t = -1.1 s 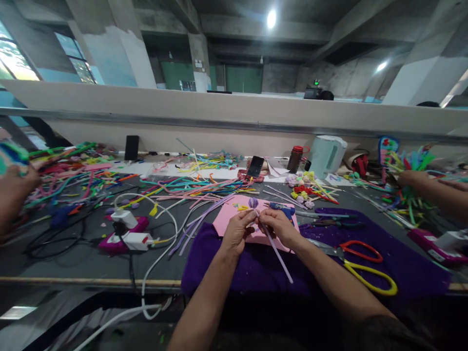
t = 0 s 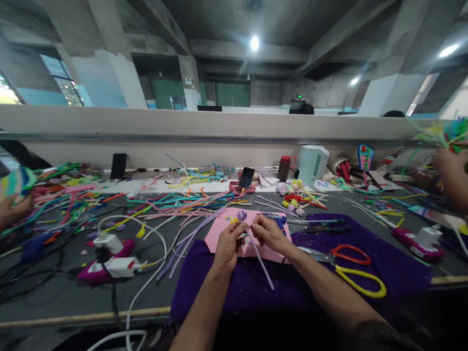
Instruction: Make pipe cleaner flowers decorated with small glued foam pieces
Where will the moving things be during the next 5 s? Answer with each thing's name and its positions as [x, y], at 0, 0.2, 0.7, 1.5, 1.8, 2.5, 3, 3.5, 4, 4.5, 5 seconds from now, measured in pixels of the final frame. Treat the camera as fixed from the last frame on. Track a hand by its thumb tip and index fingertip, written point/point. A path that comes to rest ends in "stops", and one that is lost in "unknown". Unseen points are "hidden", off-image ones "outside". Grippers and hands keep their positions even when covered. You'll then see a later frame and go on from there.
purple pipe cleaner flower: [254, 245] [255, 245] [255, 247] [253, 251] [255, 249] [264, 239] [263, 244] [258, 248] stops

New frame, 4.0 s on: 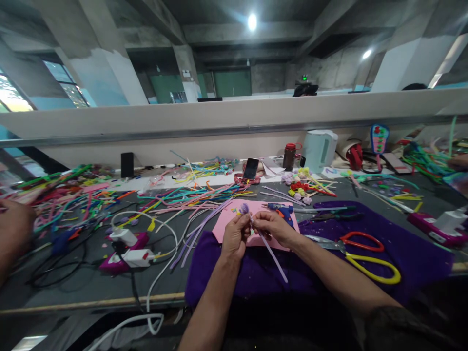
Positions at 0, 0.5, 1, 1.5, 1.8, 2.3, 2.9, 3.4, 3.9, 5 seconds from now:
purple pipe cleaner flower: [263, 239] [265, 241] [265, 241] [264, 242] [264, 242] [265, 240] [264, 243] [266, 239] [256, 248] [258, 242]
right hand: [254, 223]/[256, 227] [252, 222]/[257, 226] [254, 218]/[258, 226] [251, 222]/[256, 230] [251, 222]/[254, 230] [253, 218]/[255, 227] [253, 222]/[256, 233] [255, 218]/[258, 230] [264, 211]/[260, 209] [260, 213]/[260, 223]

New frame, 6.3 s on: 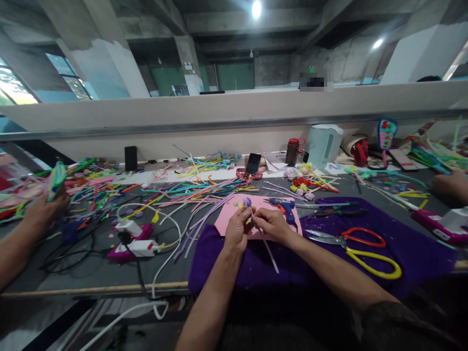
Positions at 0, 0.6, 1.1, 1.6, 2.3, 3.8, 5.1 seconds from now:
left hand: [252, 209]/[253, 208] [253, 209]/[254, 206] [251, 209]/[251, 208] [261, 213]/[262, 214] [249, 208]/[251, 208] stops
right hand: [254, 219]/[256, 226] [255, 215]/[259, 224] [256, 214]/[258, 224] [263, 207]/[262, 210] [264, 205]/[261, 212] [257, 212]/[259, 223] [258, 213]/[262, 216]

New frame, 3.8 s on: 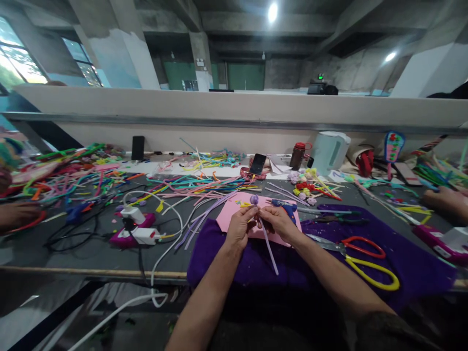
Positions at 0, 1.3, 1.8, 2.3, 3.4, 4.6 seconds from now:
right hand: [261, 210]/[261, 221] [261, 212]/[265, 215] [264, 211]/[262, 209] [266, 210]/[261, 209] [268, 206]/[261, 203] [275, 205]/[271, 208]

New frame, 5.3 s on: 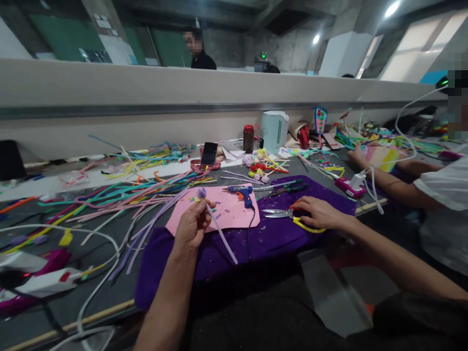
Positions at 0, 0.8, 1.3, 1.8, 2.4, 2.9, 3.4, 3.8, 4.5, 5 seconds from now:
purple pipe cleaner flower: [218, 225] [216, 222] [216, 228] [214, 229] [213, 230] [214, 229] [212, 227] [214, 226] [210, 230] [209, 232]
scissors with red and yellow handles: [295, 215] [301, 210] [288, 196] [224, 199] [215, 214] [215, 213] [214, 213] [214, 212] [223, 209] [215, 213]
left hand: [208, 202]/[210, 203] [207, 201]/[209, 202] [202, 204]/[206, 205] [196, 206]/[198, 206] [198, 207]/[200, 205] [197, 207]/[198, 207] stops
right hand: [303, 219]/[293, 209] [313, 215]/[293, 195] [283, 209]/[276, 181] [218, 212]/[215, 184] [213, 226]/[210, 195] [214, 222]/[211, 196] [216, 221]/[211, 197] [216, 221]/[210, 198] [218, 214]/[215, 194] [216, 220]/[212, 197]

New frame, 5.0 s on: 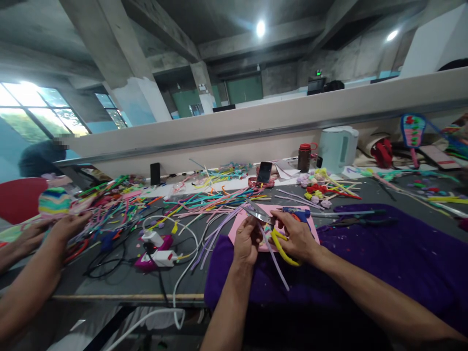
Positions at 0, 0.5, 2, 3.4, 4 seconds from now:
scissors with red and yellow handles: [273, 229] [273, 229] [283, 223] [273, 230] [273, 230]
right hand: [275, 237]/[272, 213] [275, 237]/[272, 213] [277, 227]/[275, 210] [273, 236]/[270, 216] [275, 235]/[270, 216]

